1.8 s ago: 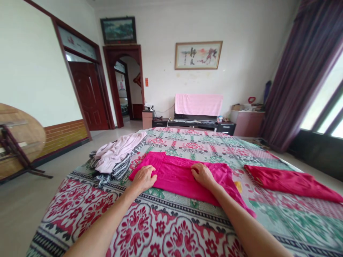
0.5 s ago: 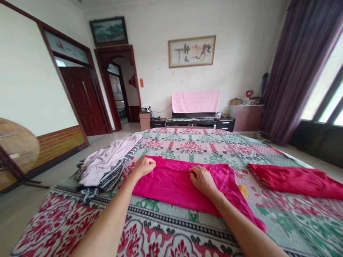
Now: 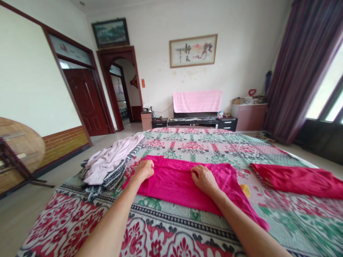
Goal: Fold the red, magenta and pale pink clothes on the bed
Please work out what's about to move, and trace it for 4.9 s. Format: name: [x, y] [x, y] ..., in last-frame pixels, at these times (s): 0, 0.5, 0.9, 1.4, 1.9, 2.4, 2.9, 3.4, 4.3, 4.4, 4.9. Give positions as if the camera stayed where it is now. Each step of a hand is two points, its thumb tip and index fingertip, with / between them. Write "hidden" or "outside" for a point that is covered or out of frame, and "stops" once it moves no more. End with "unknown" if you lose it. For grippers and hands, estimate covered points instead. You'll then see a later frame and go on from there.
left hand: [150, 171]/[154, 167] [148, 164]/[148, 167] [154, 170]/[153, 166] [150, 165]/[150, 169] [149, 166]/[150, 169] [149, 166]/[150, 169] [149, 165]/[150, 169] [149, 168]/[150, 169] [151, 160]/[152, 160] [153, 164]/[154, 159] [158, 168]/[155, 162]
right hand: [194, 172]/[191, 173] [173, 165]/[170, 165] [160, 167]/[159, 166] [161, 166]/[161, 168] [162, 168]/[161, 169] [162, 169]/[159, 169] [162, 165]/[161, 166] [163, 162]/[161, 165] [166, 163]/[161, 162] [163, 165]/[159, 163] [161, 168]/[159, 165]

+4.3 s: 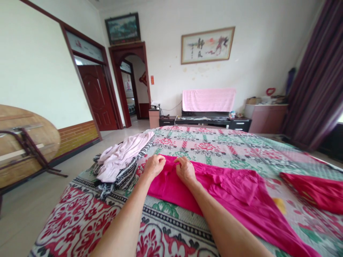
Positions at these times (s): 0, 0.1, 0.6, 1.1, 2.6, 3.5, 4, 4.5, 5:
magenta shirt with yellow print: [207, 186] [207, 186] [205, 186] [200, 188] [202, 189] [200, 189] [200, 188] [203, 190] [206, 189]
left hand: [164, 160]/[164, 160] [166, 164]/[166, 158] [171, 169]/[167, 162] [178, 168]/[177, 158] [216, 190]/[214, 181] [235, 203]/[238, 199] [235, 204]/[239, 198] [214, 185]/[219, 178] [204, 179]/[207, 174]
right hand: [180, 165]/[175, 163] [177, 167]/[172, 163] [175, 169]/[172, 165] [222, 179]/[215, 175] [257, 176]/[250, 170] [259, 174]/[251, 172] [257, 173]/[251, 170] [256, 176]/[250, 174] [239, 172]/[231, 172]

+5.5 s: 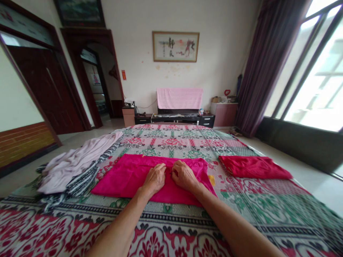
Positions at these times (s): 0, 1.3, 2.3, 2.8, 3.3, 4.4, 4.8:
magenta shirt with yellow print: [163, 178] [160, 178] [165, 176] [166, 176] [171, 180] [178, 178] [178, 178]
left hand: [163, 173]/[168, 168] [105, 179]/[100, 180] [102, 182]/[103, 181] [108, 172]/[110, 172] [141, 187]/[145, 183] [141, 183]/[141, 173] [143, 184]/[143, 173]

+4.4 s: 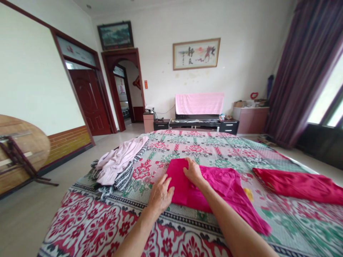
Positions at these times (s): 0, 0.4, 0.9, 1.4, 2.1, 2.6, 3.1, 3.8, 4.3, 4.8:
magenta shirt with yellow print: [208, 187] [208, 187] [208, 188] [206, 188] [208, 188] [206, 186] [192, 184] [202, 186] stops
left hand: [172, 187]/[171, 177] [174, 188]/[173, 177] [177, 191]/[176, 180] [177, 191]/[175, 180] [166, 184]/[163, 185] [167, 188]/[162, 187] [159, 177]/[157, 180] [189, 197]/[194, 190] [185, 198]/[193, 197] [184, 199]/[192, 195]
right hand: [186, 168]/[185, 159] [188, 167]/[187, 158] [191, 164]/[190, 157] [195, 183]/[191, 181] [191, 179]/[186, 176] [169, 165]/[171, 165] unknown

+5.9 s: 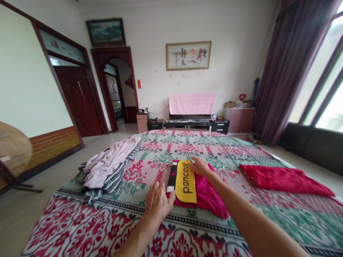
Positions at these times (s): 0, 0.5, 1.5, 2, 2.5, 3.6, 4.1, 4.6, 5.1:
magenta shirt with yellow print: [195, 186] [195, 185] [185, 184] [184, 184] [184, 185] [184, 181] stops
left hand: [171, 190]/[165, 186] [165, 192]/[166, 191] [154, 189]/[169, 185] [161, 190]/[170, 189] [157, 173]/[155, 170] [159, 170]/[160, 166] [161, 171]/[163, 171] [157, 185]/[167, 184] [159, 192]/[168, 188]
right hand: [190, 163]/[191, 160] [192, 167]/[193, 168] [206, 175]/[195, 168] [202, 177]/[196, 180] [199, 164]/[197, 166] [194, 163]/[193, 161] [196, 163]/[195, 162] [206, 177]/[195, 175] [207, 185]/[199, 181]

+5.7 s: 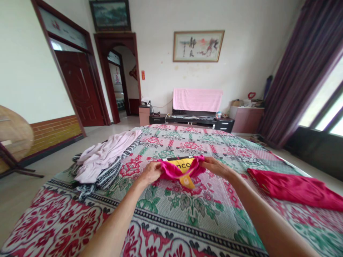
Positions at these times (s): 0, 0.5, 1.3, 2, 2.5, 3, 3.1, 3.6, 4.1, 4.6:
magenta shirt with yellow print: [181, 170] [182, 168] [182, 175] stops
left hand: [164, 170]/[167, 173] [161, 166]/[161, 167] [162, 173]/[163, 171] [161, 169]/[160, 171] [161, 168]/[159, 173] [162, 168]/[166, 160] [164, 170]/[169, 164] [162, 168]/[164, 162] [161, 168]/[161, 160] [160, 170]/[161, 165]
right hand: [199, 164]/[199, 168] [199, 162]/[199, 161] [186, 162]/[184, 163] [172, 170]/[170, 173] [171, 170]/[170, 174] [204, 165]/[195, 165] [205, 167]/[195, 168] [201, 166]/[195, 162] [201, 167]/[195, 165] [202, 169]/[196, 166]

